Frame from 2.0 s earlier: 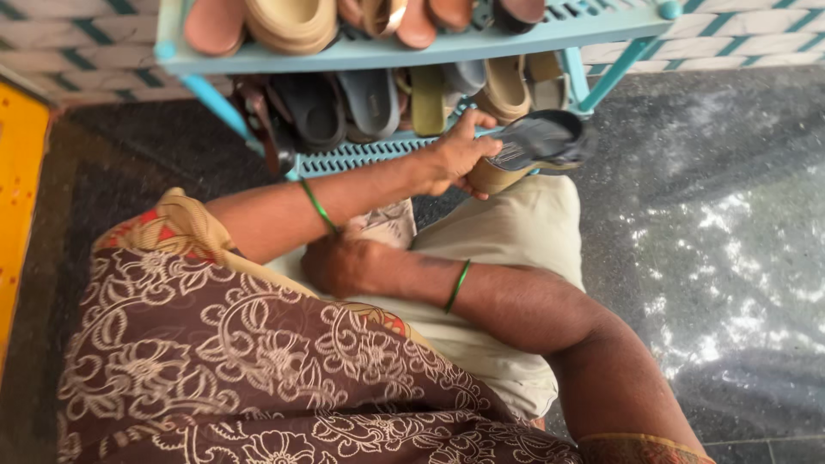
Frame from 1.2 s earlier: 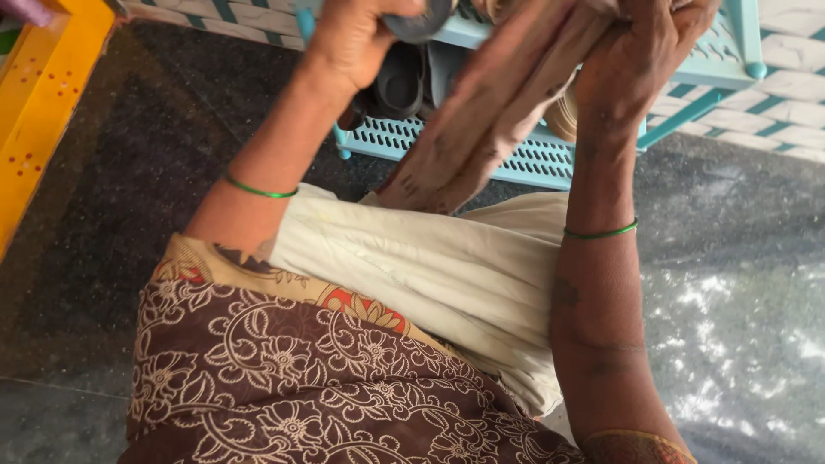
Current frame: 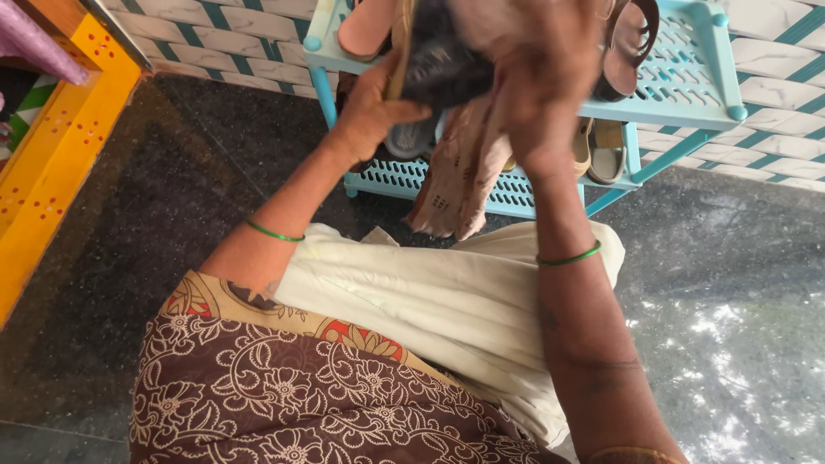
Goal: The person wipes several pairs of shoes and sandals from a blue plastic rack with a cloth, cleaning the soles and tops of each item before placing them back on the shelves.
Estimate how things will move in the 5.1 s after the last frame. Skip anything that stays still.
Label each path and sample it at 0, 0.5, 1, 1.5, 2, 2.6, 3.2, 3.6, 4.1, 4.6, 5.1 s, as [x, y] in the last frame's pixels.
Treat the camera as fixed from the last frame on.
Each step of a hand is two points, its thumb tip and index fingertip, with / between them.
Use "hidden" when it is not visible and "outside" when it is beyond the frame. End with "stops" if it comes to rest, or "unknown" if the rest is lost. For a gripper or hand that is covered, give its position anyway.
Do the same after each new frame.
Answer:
navy sandal with tan wedge sole: [432, 67] [454, 80] [427, 64] [425, 60] [392, 46] [418, 57] [430, 46] [436, 24] [430, 46] [407, 77] [451, 62]
pale pink patterned cloth: [470, 135] [490, 155] [463, 139] [473, 130] [432, 146] [454, 115] [460, 147] [401, 88] [499, 123] [454, 62] [491, 150]
left hand: [428, 117]/[428, 54] [441, 130]/[441, 82] [421, 102]/[428, 57] [409, 84]/[429, 53] [373, 51]/[388, 22] [402, 66]/[413, 38] [440, 118]/[402, 35] [428, 100]/[409, 52] [421, 109]/[397, 37] [416, 114]/[397, 42] [432, 127]/[425, 62]
right hand: [509, 52]/outside [572, 5]/[576, 5] [490, 52]/[507, 14] [549, 27]/outside [453, 99]/[445, 62] [473, 65]/[479, 23] [526, 31]/[519, 10] [409, 128]/[390, 82] [547, 39]/outside [454, 69]/[449, 27] [545, 13]/outside

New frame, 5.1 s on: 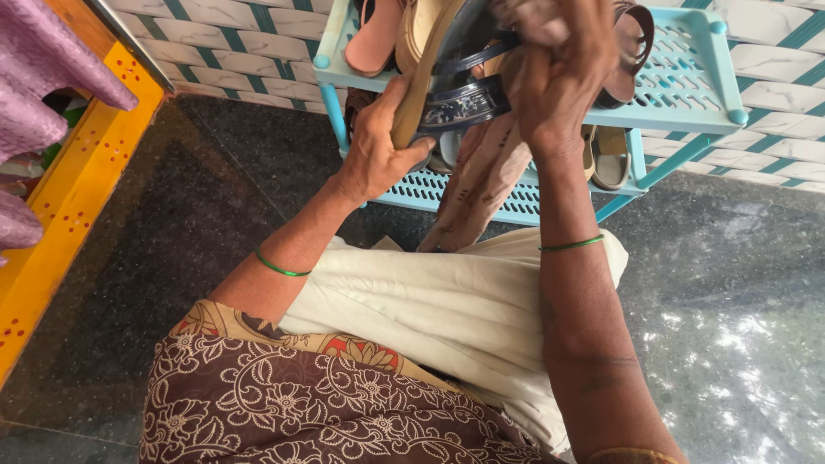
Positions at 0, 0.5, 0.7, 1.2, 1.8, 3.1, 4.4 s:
navy sandal with tan wedge sole: [449, 77] [431, 74] [431, 79] [443, 79] [359, 63] [378, 44] [458, 67]
pale pink patterned cloth: [490, 161] [496, 128] [491, 129] [502, 145] [409, 152] [393, 119] [481, 168]
left hand: [432, 140]/[423, 78] [423, 119]/[421, 75] [420, 117]/[422, 77] [406, 112]/[432, 67] [323, 40]/[355, 29] [347, 44]/[357, 23] [422, 137]/[405, 51]
right hand: [538, 28]/outside [550, 38]/outside [508, 49]/[500, 18] [573, 16]/outside [409, 122]/[414, 70] [412, 133]/[395, 82] [545, 8]/outside

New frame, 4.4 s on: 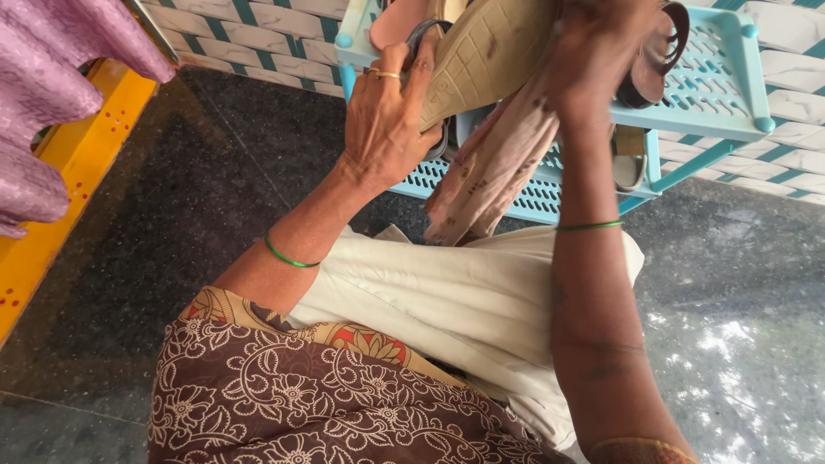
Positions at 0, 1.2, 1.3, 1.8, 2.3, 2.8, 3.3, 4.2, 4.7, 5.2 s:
navy sandal with tan wedge sole: [483, 54] [403, 63] [409, 69] [433, 88] [392, 59] [381, 43] [360, 65] [417, 83] [410, 77] [438, 89]
pale pink patterned cloth: [496, 161] [471, 123] [485, 126] [470, 151] [425, 152] [414, 148] [391, 135] [462, 152] [449, 160] [479, 149]
left hand: [438, 125]/[431, 33] [383, 74]/[406, 34] [390, 83]/[419, 49] [409, 113]/[443, 78] [339, 28]/[403, 20] [340, 13]/[386, 6] [309, 17]/[345, 14] [391, 84]/[403, 18] [362, 61]/[405, 25] [453, 163]/[424, 30]
right hand: outside [489, 96]/[493, 42] [515, 69]/[527, 12] [514, 35]/[520, 8] [439, 105]/[439, 64] [417, 147]/[387, 120] [397, 183]/[381, 165] [488, 79]/[476, 39] [464, 106]/[459, 61] [502, 50]/[507, 13]

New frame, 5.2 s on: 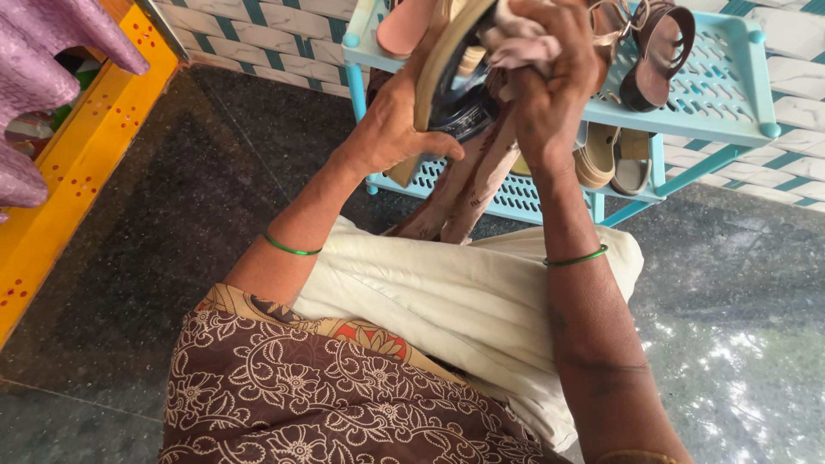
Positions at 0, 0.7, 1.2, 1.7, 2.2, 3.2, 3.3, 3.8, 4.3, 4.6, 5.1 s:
navy sandal with tan wedge sole: [449, 88] [445, 103] [412, 88] [376, 65] [378, 54] [415, 65] [425, 77] [461, 79] [454, 76] [450, 74] [446, 82]
pale pink patterned cloth: [487, 148] [485, 168] [466, 134] [435, 150] [385, 143] [445, 154] [450, 148] [490, 147] [483, 76] [492, 149] [450, 177]
left hand: [462, 162]/[436, 30] [439, 143]/[457, 78] [367, 52]/[431, 61] [318, 23]/[384, 23] [333, 20]/[397, 34] [417, 106]/[399, 11] [430, 122]/[405, 12] [412, 126]/[436, 25] [403, 89]/[399, 14] [419, 95]/[401, 9] [427, 86]/[435, 62]
right hand: [512, 50]/[518, 14] [524, 46]/[521, 10] [485, 70]/[501, 23] [454, 133]/[438, 97] [425, 166]/[387, 147] [457, 99]/[461, 72] [478, 88]/[473, 68] [553, 37]/[561, 4] [432, 105]/[418, 79] [530, 27]/outside [535, 20]/outside

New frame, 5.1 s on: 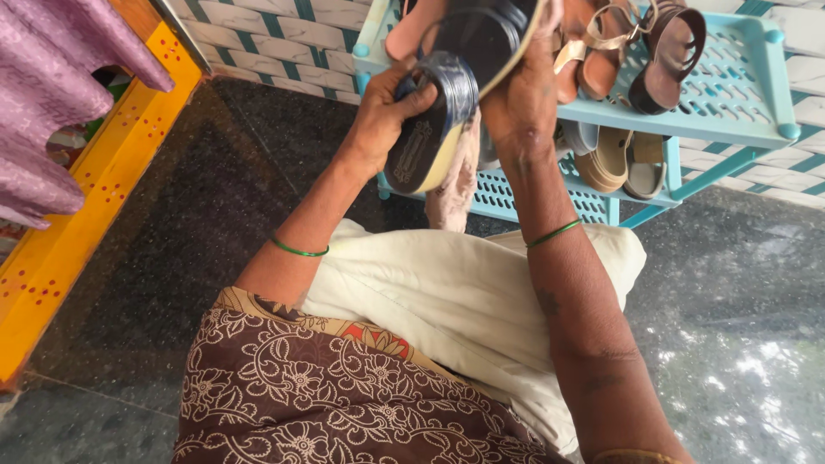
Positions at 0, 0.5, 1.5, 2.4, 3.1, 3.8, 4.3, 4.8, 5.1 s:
navy sandal with tan wedge sole: [451, 88] [380, 66] [446, 80] [498, 80] [457, 37] [469, 79] [451, 52] [459, 80] [456, 71]
pale pink patterned cloth: [456, 180] [401, 169] [480, 142] [474, 184] [446, 122] [506, 146] [437, 107] [521, 147] [501, 151]
left hand: [432, 92]/[440, 69] [361, 42]/[381, 31] [415, 82]/[413, 17] [447, 122]/[476, 63] [399, 67]/[431, 38] [429, 100]/[445, 62] [382, 67]/[419, 47] [404, 86]/[439, 76] [387, 70]/[444, 78]
right hand: [538, 26]/[502, 7] [432, 104]/[400, 98] [546, 44]/[552, 22] [583, 41]/[582, 34] [449, 120]/[425, 84] [574, 26]/outside [417, 140]/[396, 114] [598, 13]/[625, 3] [580, 17]/[577, 10]

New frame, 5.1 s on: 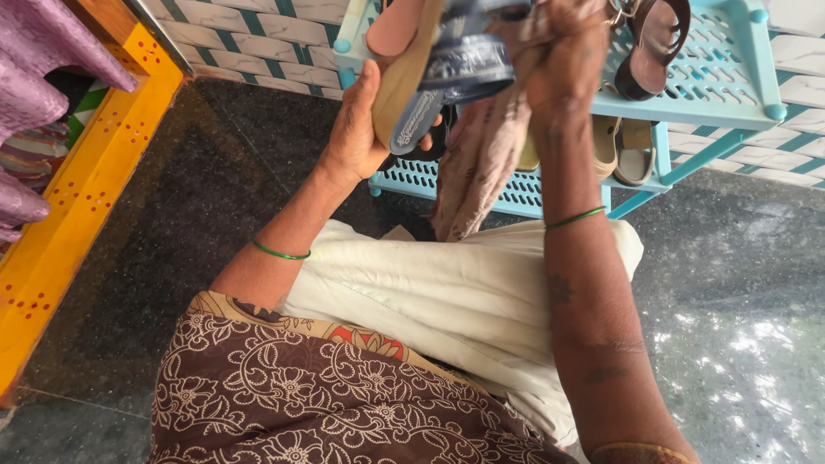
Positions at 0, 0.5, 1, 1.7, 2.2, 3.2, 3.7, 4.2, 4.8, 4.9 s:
navy sandal with tan wedge sole: [436, 62] [421, 47] [405, 51] [387, 127] [439, 71] [401, 41] [637, 72] [692, 67] [719, 66] [719, 66]
pale pink patterned cloth: [487, 142] [421, 162] [441, 139] [414, 71] [481, 152] [450, 97] [489, 195] [491, 208] [494, 224] [489, 219]
left hand: [364, 65]/[425, 70] [366, 63]/[399, 17] [354, 63]/[380, 27] [379, 72]/[395, 43] [388, 75]/[424, 63] [366, 26]/[394, 13] [612, 47]/[613, 55] [727, 76]/[716, 74] [484, 96]/[454, 109] [415, 113]/[391, 115]
right hand: [560, 0]/outside [438, 89]/[422, 73] [511, 50]/[513, 18] [431, 79]/[421, 41] [549, 27]/[553, 25] [439, 138]/[432, 104] [440, 209]/[445, 205] [448, 208]/[450, 204] [435, 236]/[435, 227] [433, 236]/[440, 230]

